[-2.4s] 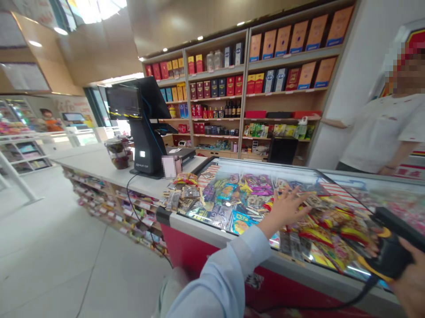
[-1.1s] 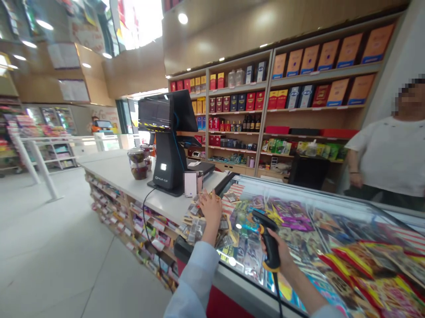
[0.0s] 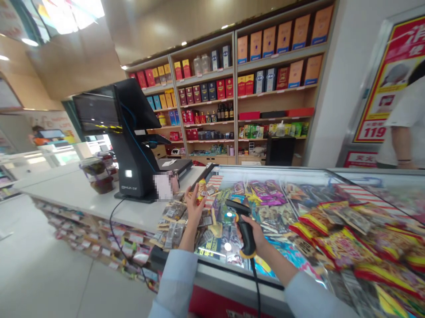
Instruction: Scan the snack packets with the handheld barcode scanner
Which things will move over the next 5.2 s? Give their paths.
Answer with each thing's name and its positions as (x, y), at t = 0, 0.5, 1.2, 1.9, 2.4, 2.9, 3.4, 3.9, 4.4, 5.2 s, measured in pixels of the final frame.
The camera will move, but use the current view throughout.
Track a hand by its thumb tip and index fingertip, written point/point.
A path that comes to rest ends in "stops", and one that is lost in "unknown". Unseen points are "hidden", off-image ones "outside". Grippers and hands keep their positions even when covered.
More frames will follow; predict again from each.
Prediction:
black and yellow barcode scanner: (244, 228) (244, 227) (269, 221) outside outside outside (423, 256) outside (361, 237) (258, 233)
red and yellow snack packet: (201, 190) (203, 190) (211, 187) (298, 204) (308, 218) (304, 211) stops
left hand: (204, 197)/(197, 185) (207, 198)/(199, 185) (217, 198)/(212, 184) (316, 222)/(307, 199) (360, 253)/(353, 226) (353, 238)/(345, 215) (353, 237)/(344, 215) (340, 219)/(332, 203) (244, 203)/(241, 191) (210, 218)/(203, 211)
right hand: (241, 215)/(237, 225) (242, 215)/(237, 225) (267, 209)/(260, 217) (415, 247)/(399, 244) outside outside/(416, 250) (418, 242)/(412, 253) (424, 242)/(415, 245) (357, 225)/(345, 227) (254, 221)/(250, 226)

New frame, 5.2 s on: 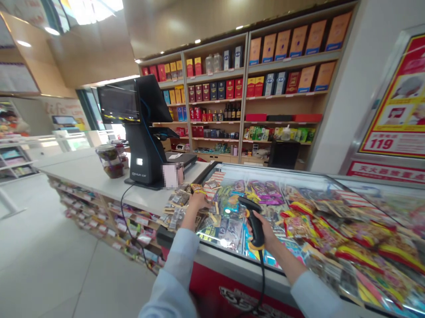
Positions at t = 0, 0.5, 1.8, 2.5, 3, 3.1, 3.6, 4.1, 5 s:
black and yellow barcode scanner: (254, 223) (254, 224) (256, 226) (338, 227) outside outside outside outside (239, 221)
clear tan-edged dark snack packet: (198, 192) (203, 190) (205, 188) (256, 194) (316, 219) (318, 220) (321, 226) stops
left hand: (211, 208)/(206, 201) (205, 188)/(203, 187) (203, 187)/(199, 187) (253, 190)/(247, 188) (319, 224)/(315, 213) (322, 229)/(318, 216) (325, 234)/(320, 219) (302, 210)/(297, 194) (184, 205)/(172, 200)
right hand: (252, 212)/(248, 216) (251, 213)/(246, 217) (255, 213)/(246, 220) (345, 214)/(323, 217) outside/(406, 255) outside/(403, 254) outside/(397, 255) outside/(416, 248) (240, 210)/(231, 215)

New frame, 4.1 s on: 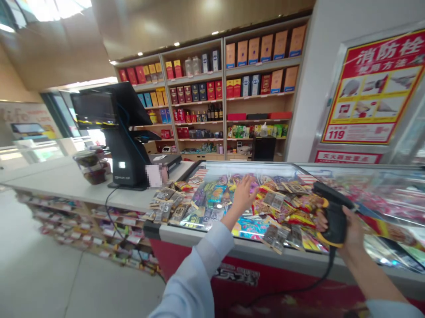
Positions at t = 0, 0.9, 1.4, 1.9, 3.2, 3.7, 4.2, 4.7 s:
black and yellow barcode scanner: (334, 216) (213, 205) (212, 213) (214, 208) stops
clear tan-edged dark snack packet: hidden (164, 194) (170, 191) (172, 191) stops
left hand: (258, 188)/(256, 177) (167, 200)/(156, 196) (168, 198)/(165, 193) (168, 198)/(170, 193) (172, 197)/(172, 191) stops
right hand: (339, 206)/(321, 202) (214, 196)/(207, 201) (210, 202)/(204, 209) (214, 199)/(208, 203) stops

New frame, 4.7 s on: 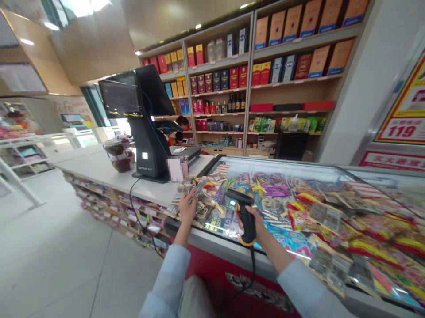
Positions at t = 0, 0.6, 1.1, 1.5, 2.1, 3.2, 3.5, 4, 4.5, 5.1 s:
black and yellow barcode scanner: (246, 216) (248, 208) (248, 210) (248, 210) (249, 208) outside outside outside stops
clear tan-edged dark snack packet: (197, 188) (204, 182) (210, 185) (210, 185) (210, 185) (316, 201) (345, 213) (348, 213) (353, 220) (353, 220)
left hand: (194, 195)/(195, 188) (201, 189)/(200, 181) (207, 193)/(207, 185) (207, 193)/(206, 185) (207, 193)/(206, 185) (312, 209)/(318, 199) (338, 227)/(349, 213) (351, 233)/(348, 212) (344, 227)/(336, 207) (329, 218)/(327, 203)
right hand: (246, 206)/(237, 212) (246, 201)/(241, 203) (245, 203)/(240, 206) (245, 203)/(239, 205) (247, 201)/(241, 202) outside outside outside outside outside

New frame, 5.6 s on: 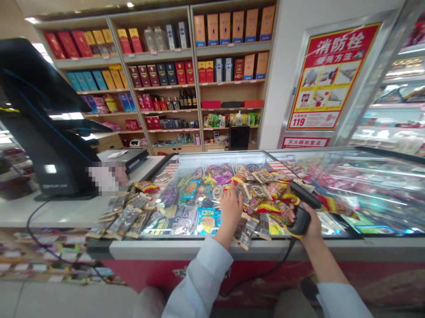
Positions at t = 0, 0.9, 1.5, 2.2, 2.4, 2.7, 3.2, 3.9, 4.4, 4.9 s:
black and yellow barcode scanner: (303, 210) (241, 194) (179, 207) (178, 212) (178, 212) (178, 213) (178, 214) (179, 214) (216, 203) (287, 209)
clear tan-edged dark snack packet: hidden hidden (119, 201) (141, 201) (139, 193) (138, 191) (139, 191) (139, 192) (177, 187) (234, 209)
left hand: (240, 194)/(233, 182) (156, 175)/(157, 170) (130, 206)/(120, 203) (143, 202)/(140, 203) (139, 195)/(139, 197) (138, 195)/(137, 197) (140, 195)/(138, 198) (141, 195)/(140, 197) (176, 191)/(174, 192) (234, 214)/(234, 210)
right hand: (303, 205)/(296, 204) (242, 189)/(236, 189) (177, 199)/(175, 202) (175, 204)/(173, 207) (175, 203)/(173, 207) (175, 204)/(173, 210) (175, 205)/(174, 209) (176, 204)/(174, 207) (213, 196)/(211, 198) (286, 202)/(280, 203)

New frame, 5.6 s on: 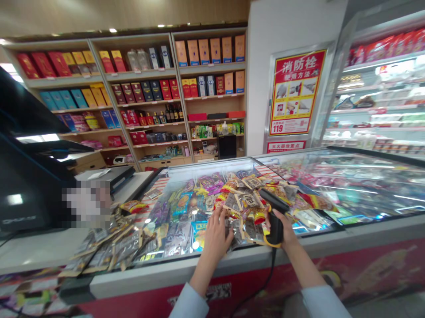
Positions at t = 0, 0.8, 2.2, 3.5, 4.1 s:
black and yellow barcode scanner: (275, 218) (268, 216) (170, 226) (173, 225) (204, 209)
clear tan-edged dark snack packet: hidden hidden (108, 228) (127, 216) (142, 209)
left hand: (230, 228)/(227, 208) (185, 214)/(183, 204) (119, 229)/(110, 223) (127, 229)/(131, 217) (145, 220)/(147, 209)
right hand: (272, 210)/(267, 209) (267, 209)/(261, 209) (166, 217)/(164, 223) (170, 215)/(166, 221) (201, 199)/(197, 203)

